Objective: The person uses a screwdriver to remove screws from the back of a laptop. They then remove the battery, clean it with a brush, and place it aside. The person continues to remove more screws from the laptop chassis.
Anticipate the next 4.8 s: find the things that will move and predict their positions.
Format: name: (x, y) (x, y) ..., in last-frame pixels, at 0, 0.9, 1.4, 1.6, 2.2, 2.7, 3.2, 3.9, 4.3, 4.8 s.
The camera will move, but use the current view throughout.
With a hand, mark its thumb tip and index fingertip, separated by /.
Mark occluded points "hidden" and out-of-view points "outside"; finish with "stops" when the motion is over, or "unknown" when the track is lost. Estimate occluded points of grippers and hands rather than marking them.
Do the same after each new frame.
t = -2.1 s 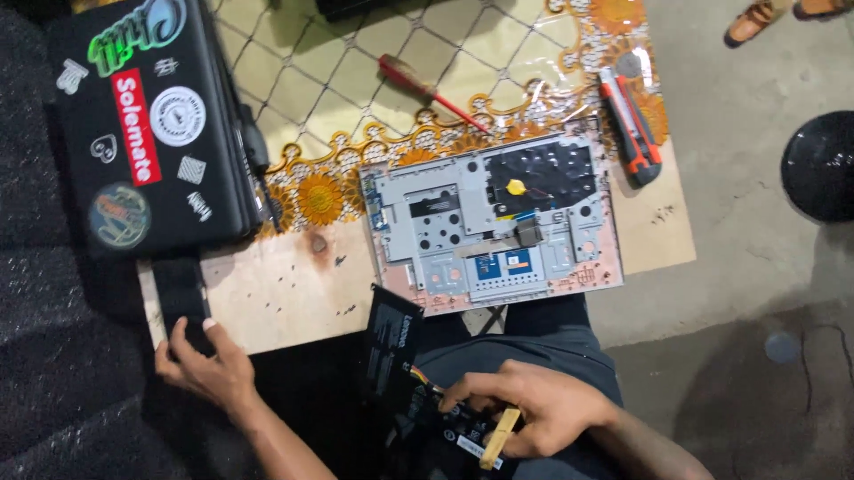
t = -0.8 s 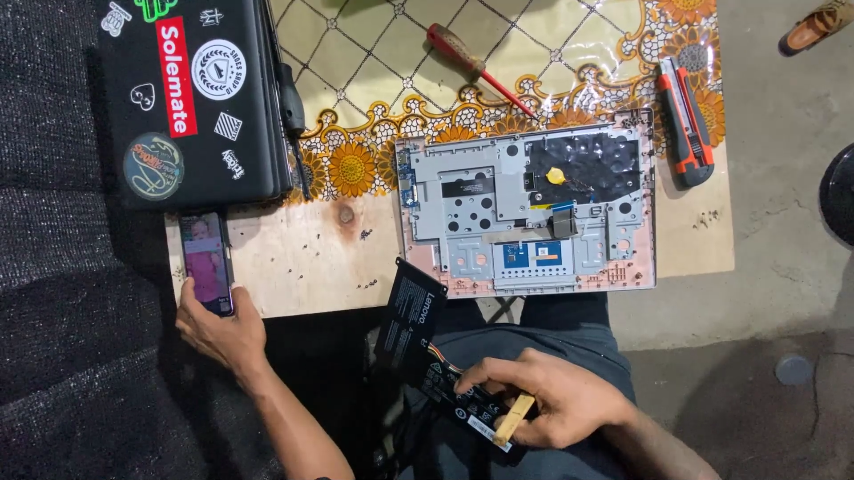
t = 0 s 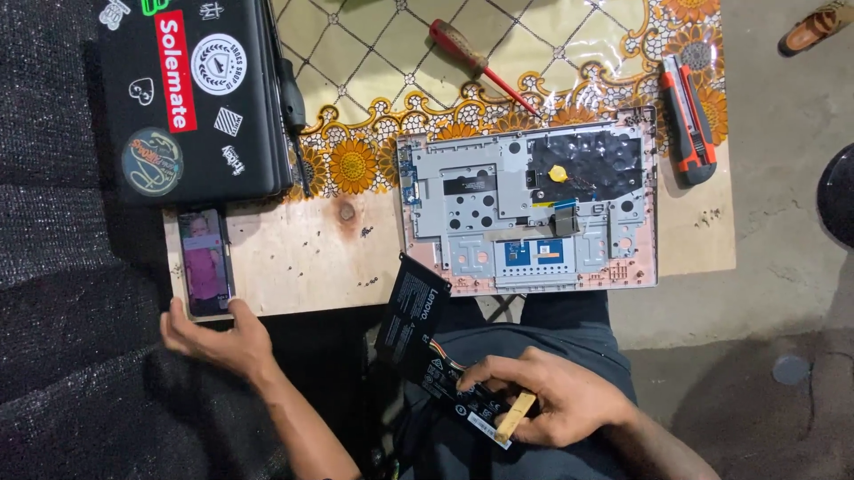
black L-shaped laptop battery: (430, 360) (452, 299) (460, 317) (454, 319) (438, 321) (438, 323) (433, 325) (450, 335) (468, 341) (490, 353)
long wooden-handled brush: (515, 416) (515, 446) (685, 409) (644, 401) (636, 423) (649, 417) (653, 410) (654, 425) (663, 429) (664, 406)
left hand: (233, 307)/(182, 299) (465, 314)/(442, 262) (432, 316)/(515, 326) (422, 321)/(515, 328) (400, 319)/(503, 323) (399, 323)/(500, 323) (397, 329)/(496, 326) (431, 333)/(503, 349) (468, 341)/(492, 389) (492, 358)/(518, 393)
right hand: (498, 424)/(458, 394) (464, 457)/(460, 364) (664, 410)/(594, 365) (596, 402)/(580, 356) (613, 420)/(589, 398) (624, 409)/(596, 383) (641, 402)/(606, 378) (619, 410)/(586, 390) (624, 415)/(590, 394) (690, 430)/(647, 395)

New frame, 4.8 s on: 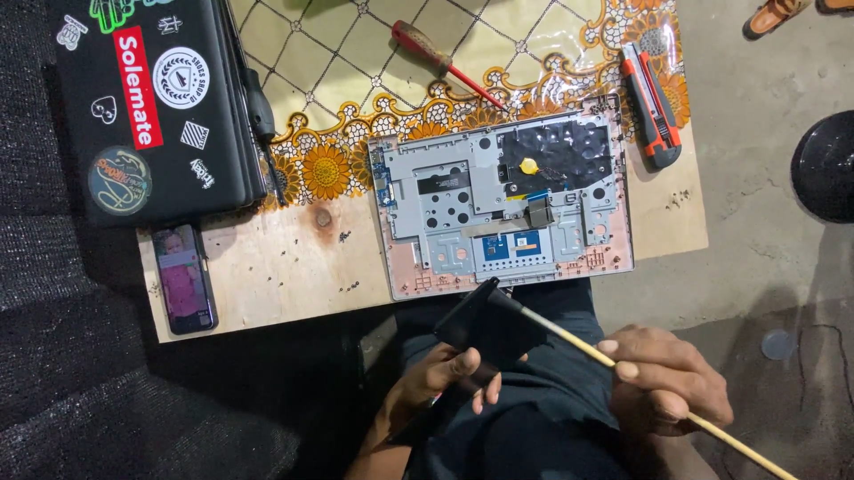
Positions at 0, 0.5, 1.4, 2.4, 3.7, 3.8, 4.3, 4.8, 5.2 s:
black L-shaped laptop battery: (474, 347) (480, 345) (444, 303) (418, 255) (348, 300) (309, 300) (268, 286) (312, 215) (317, 91)
long wooden-handled brush: (640, 383) (630, 380) (648, 402) (620, 400) (666, 407) (675, 376) (680, 252) (663, 246) (654, 246)
left hand: (475, 351)/(504, 384) (459, 343)/(509, 363) (409, 292)/(491, 287) (367, 262)/(456, 214) (359, 321)/(365, 249) (319, 318)/(330, 256) (266, 306)/(241, 278) (314, 251)/(264, 209) (309, 112)/(286, 89)
right hand: (665, 404)/(625, 374) (629, 415)/(609, 366) (551, 397)/(559, 381) (572, 407)/(562, 402) (584, 406)/(576, 400) (613, 362)/(606, 355) (673, 244)/(677, 221) (656, 241)/(655, 217) (648, 231)/(653, 219)

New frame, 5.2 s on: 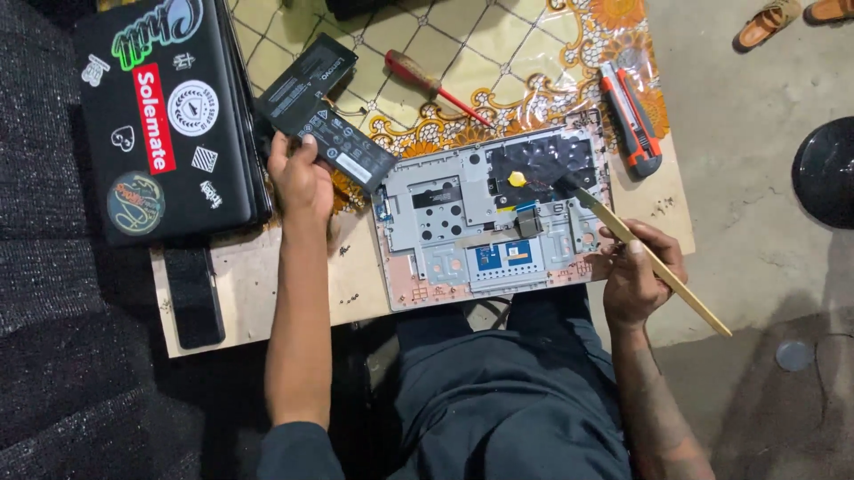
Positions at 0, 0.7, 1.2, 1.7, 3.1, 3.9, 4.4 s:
black L-shaped laptop battery: (320, 117) (311, 101) (263, 50) outside outside outside hidden
long wooden-handled brush: (643, 253) (642, 257) (647, 261) (656, 273) (547, 138) (450, 47) (450, 47)
red screwdriver: (435, 88) (435, 88) (435, 88) (435, 88) (435, 88) (400, 87) (565, 55)
left hand: (313, 136)/(292, 117) (315, 111)/(264, 107) (244, 76)/(202, 59) outside (367, 316)/(374, 309) (387, 319)/(384, 314) (384, 320)/(383, 313)
right hand: (637, 240)/(641, 228) (630, 240)/(632, 230) (629, 243)/(629, 233) (624, 253)/(623, 239) (539, 124)/(531, 100) (414, 95)/(415, 54) (507, 135)/(599, 40)

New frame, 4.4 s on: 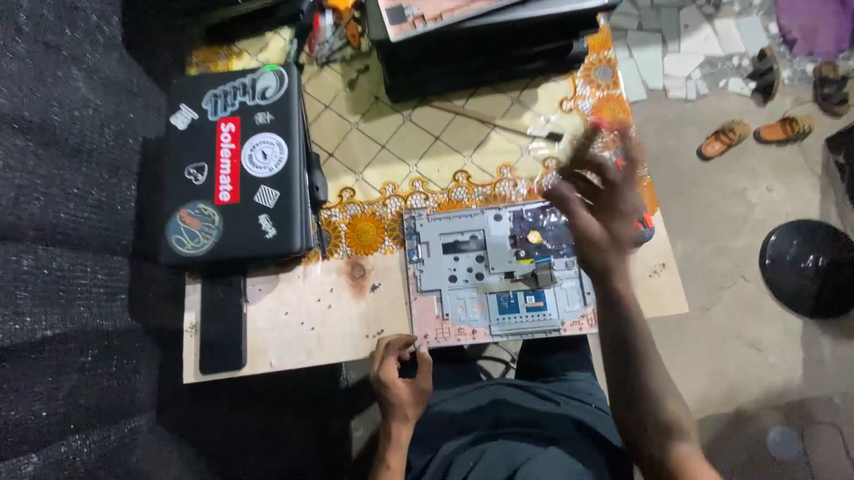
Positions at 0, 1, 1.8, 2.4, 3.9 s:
red screwdriver: (603, 131) (511, 291) (466, 287) (441, 311) (475, 313)
left hand: (418, 347)/(417, 341) (452, 317)/(444, 316) (449, 316)/(440, 310) (460, 329)/(443, 305) (376, 293)/(378, 277)
right hand: (548, 187)/(622, 125) (506, 302)/(551, 267) (466, 307)/(477, 273) (442, 321)/(430, 305) (500, 323)/(473, 337)

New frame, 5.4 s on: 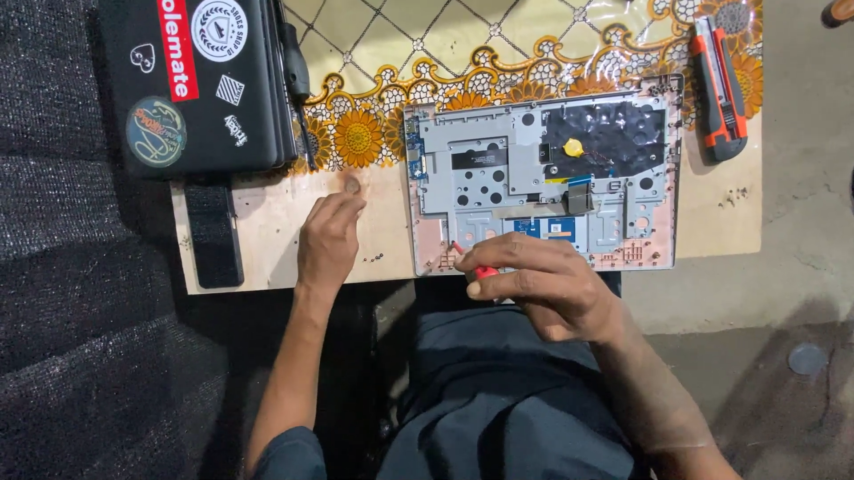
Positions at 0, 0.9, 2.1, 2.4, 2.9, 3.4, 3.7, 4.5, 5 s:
red screwdriver: (478, 268) (480, 263) (479, 256) (481, 254) (479, 257) (480, 257) (481, 260) (478, 275) (477, 286)
left hand: (353, 209)/(364, 205) (343, 235)/(351, 227) (373, 254)/(380, 251) (369, 254)/(372, 248) (379, 258)/(378, 248) (375, 252)/(382, 253) (371, 248)/(378, 251) (358, 107)/(367, 110) (378, 27)/(382, 14)
right hand: (512, 286)/(471, 300) (508, 278)/(471, 296) (513, 271)/(473, 283) (518, 279)/(473, 285) (513, 279)/(473, 288) (510, 275)/(471, 288) (510, 275)/(470, 290) (511, 292)/(463, 305) (511, 304)/(467, 314)

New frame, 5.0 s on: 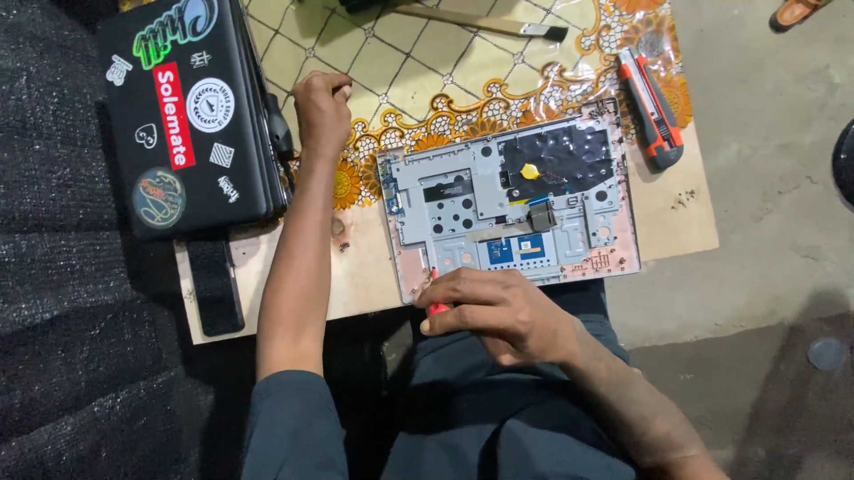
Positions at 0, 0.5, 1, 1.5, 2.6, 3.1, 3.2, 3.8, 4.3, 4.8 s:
black L-shaped laptop battery: hidden hidden hidden hidden outside (361, 91) (359, 99) (359, 112) (345, 113) (345, 113)
red screwdriver: (436, 301) (435, 308) (433, 303) (435, 312) (467, 299) (456, 298) (452, 301) (440, 300) (422, 266) hidden
left hand: (347, 87)/(350, 76) (338, 89)/(342, 78) (341, 94)/(335, 67) (343, 38)/(342, 19) outside (371, 137)/(375, 77) (372, 145)/(377, 88) (366, 140)/(362, 94) (431, 277)/(436, 246) (410, 284)/(413, 272)
right hand: (470, 315)/(428, 327) (470, 321)/(424, 332) (472, 318)/(421, 327) (466, 323)/(423, 336) (514, 321)/(463, 321) (502, 320)/(454, 321) (497, 323)/(449, 324) (483, 317)/(436, 320) (430, 287)/(421, 282) (398, 287)/(371, 316)

